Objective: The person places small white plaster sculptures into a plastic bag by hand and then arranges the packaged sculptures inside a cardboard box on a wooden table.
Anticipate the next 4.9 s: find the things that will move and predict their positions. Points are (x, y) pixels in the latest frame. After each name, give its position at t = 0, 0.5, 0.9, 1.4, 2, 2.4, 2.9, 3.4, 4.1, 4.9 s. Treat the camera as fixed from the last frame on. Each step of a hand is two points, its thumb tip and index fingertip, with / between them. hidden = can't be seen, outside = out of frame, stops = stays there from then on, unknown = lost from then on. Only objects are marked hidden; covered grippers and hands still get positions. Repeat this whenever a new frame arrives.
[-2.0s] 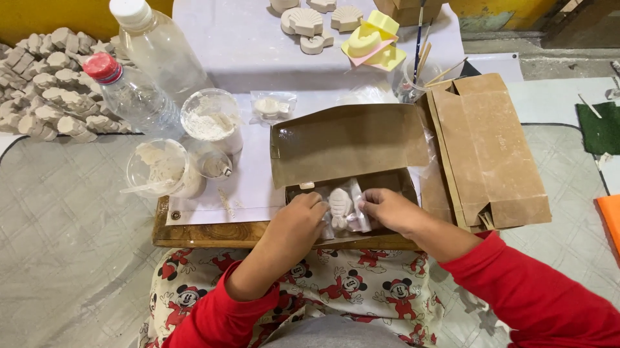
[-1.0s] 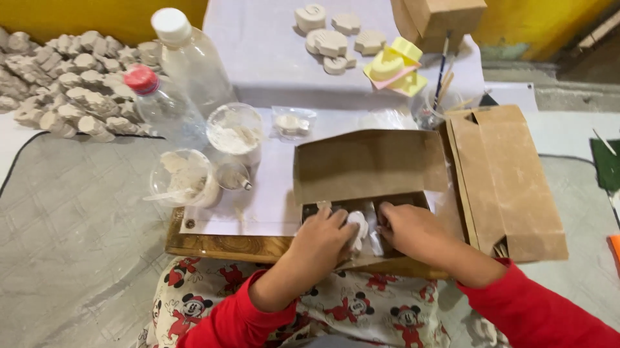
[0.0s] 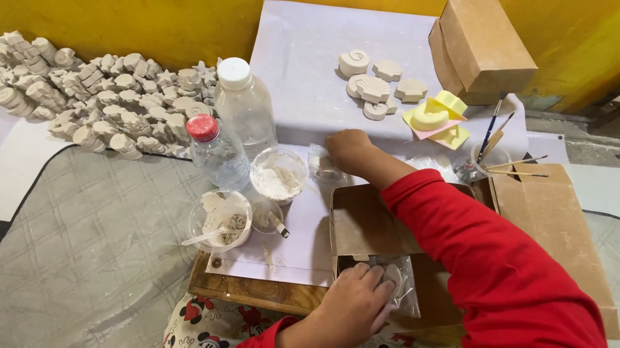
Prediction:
bagged plaster fish: (395, 283) (398, 287) (408, 302) stops
bagged plaster fish: (327, 164) (359, 132) (449, 266) (446, 291) (445, 293) (446, 290) (446, 292) (450, 295) (443, 298) (437, 292)
left hand: (392, 308)/(388, 288) (393, 305)/(391, 289) (410, 278)/(398, 233) (434, 276)/(437, 267) (435, 285)/(439, 273) (437, 286)/(438, 269) (427, 277)/(438, 275) (431, 273)/(439, 266) (424, 292)/(428, 289) (419, 304)/(427, 288)
right hand: (342, 154)/(335, 155) (371, 133)/(374, 137) (471, 268)/(475, 275) (469, 295)/(466, 293) (455, 303)/(447, 287) (456, 290)/(451, 282) (457, 286)/(452, 277) (468, 290)/(462, 280) (456, 301)/(451, 296) (450, 282)/(447, 278)

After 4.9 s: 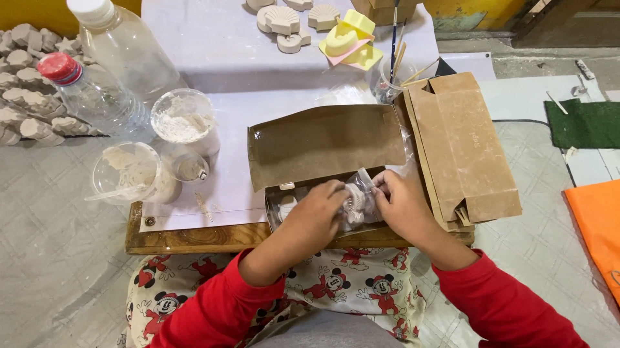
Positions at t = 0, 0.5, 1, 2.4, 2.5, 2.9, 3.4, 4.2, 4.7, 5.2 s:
thin wooden-handled paintbrush: (419, 73) (419, 73) (419, 73) (419, 73) (419, 73) (417, 74) (465, 25) hidden hidden hidden
left hand: (342, 214)/(349, 200) (351, 224)/(357, 208) (354, 229)/(358, 213) (296, 263)/(270, 181) (294, 266)/(268, 181) (289, 265)/(264, 183) (289, 264)/(263, 186) stops
right hand: (371, 192)/(369, 189) (376, 198)/(373, 181) (382, 201)/(373, 191) (471, 46)/(452, 46) (441, 40)/(434, 42) (416, 68)/(433, 65) (487, 3)/(488, 10) (312, 198)/(297, 195) (410, 62)/(401, 70) (397, 76)/(395, 80)

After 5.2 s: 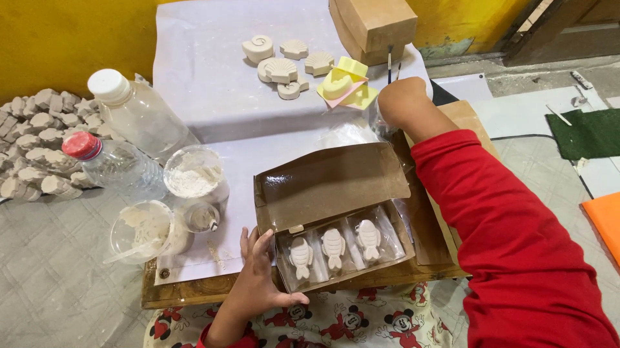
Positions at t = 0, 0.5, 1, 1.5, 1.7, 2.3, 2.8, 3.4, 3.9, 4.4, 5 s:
right hand: (396, 111)/(394, 114) (397, 114)/(395, 116) (397, 110)/(394, 116) (398, 114)/(394, 116) (402, 113)/(397, 118) (400, 110)/(398, 112) (405, 125)/(400, 125) (408, 119)/(396, 127) (407, 133)/(392, 137) (404, 129)/(404, 136) (389, 125)/(397, 131)

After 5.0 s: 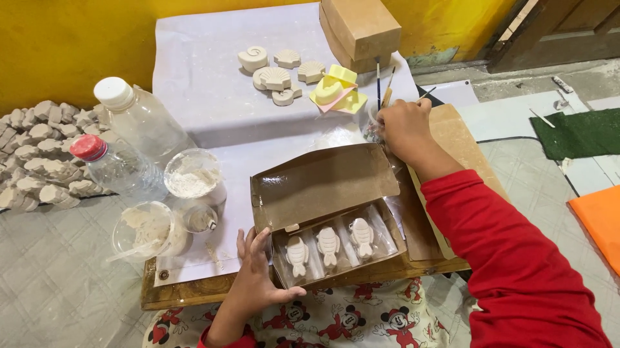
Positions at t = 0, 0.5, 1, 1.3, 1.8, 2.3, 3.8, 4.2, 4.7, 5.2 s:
brown cardboard box with lid: (327, 215) (329, 215) (329, 215) (329, 216) (342, 230) (339, 247) (400, 93) (406, 3) (375, 4) outside
small clear packet with dark contents: (376, 126) (381, 125) (344, 227) (347, 232) (347, 232) hidden hidden hidden hidden hidden
left hand: (302, 296)/(267, 231) (304, 296)/(269, 232) (303, 298)/(270, 233) (288, 262)/(249, 219) (279, 259)/(269, 224) (269, 279)/(284, 263) (287, 263)/(259, 228) (299, 266)/(269, 235) (294, 261)/(268, 235) (296, 261)/(273, 240)
right hand: (378, 129)/(386, 134) (389, 118)/(384, 119) (356, 218)/(349, 222) (391, 168)/(398, 154) (411, 211)/(410, 186) (409, 240)/(396, 223) (494, 110)/(484, 78) outside/(467, 5) (393, 15)/(419, 19) (375, 11)/outside

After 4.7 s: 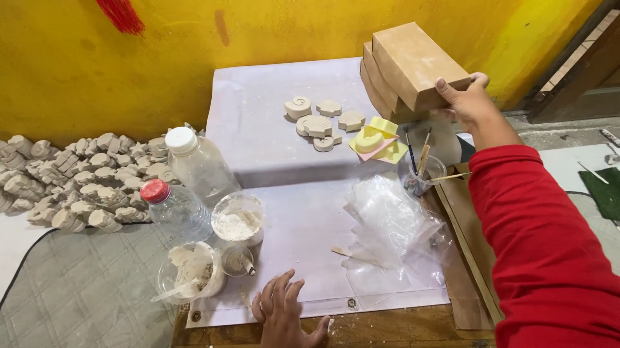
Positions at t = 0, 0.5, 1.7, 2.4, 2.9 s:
brown cardboard box with lid: (418, 64) (407, 56) (411, 52) stops
plaster spiral shell: (297, 106) (297, 106) (294, 107) (297, 83) (355, 205)
left hand: (329, 317)/(303, 284) (329, 316)/(307, 290) (304, 286)/(307, 291) (312, 291)/(309, 289) (326, 316)/(311, 284)
right hand: (439, 75)/(464, 78) (420, 71)/(435, 61) (305, 105)/(306, 102) (299, 75)/(297, 75) (359, 207)/(348, 192)

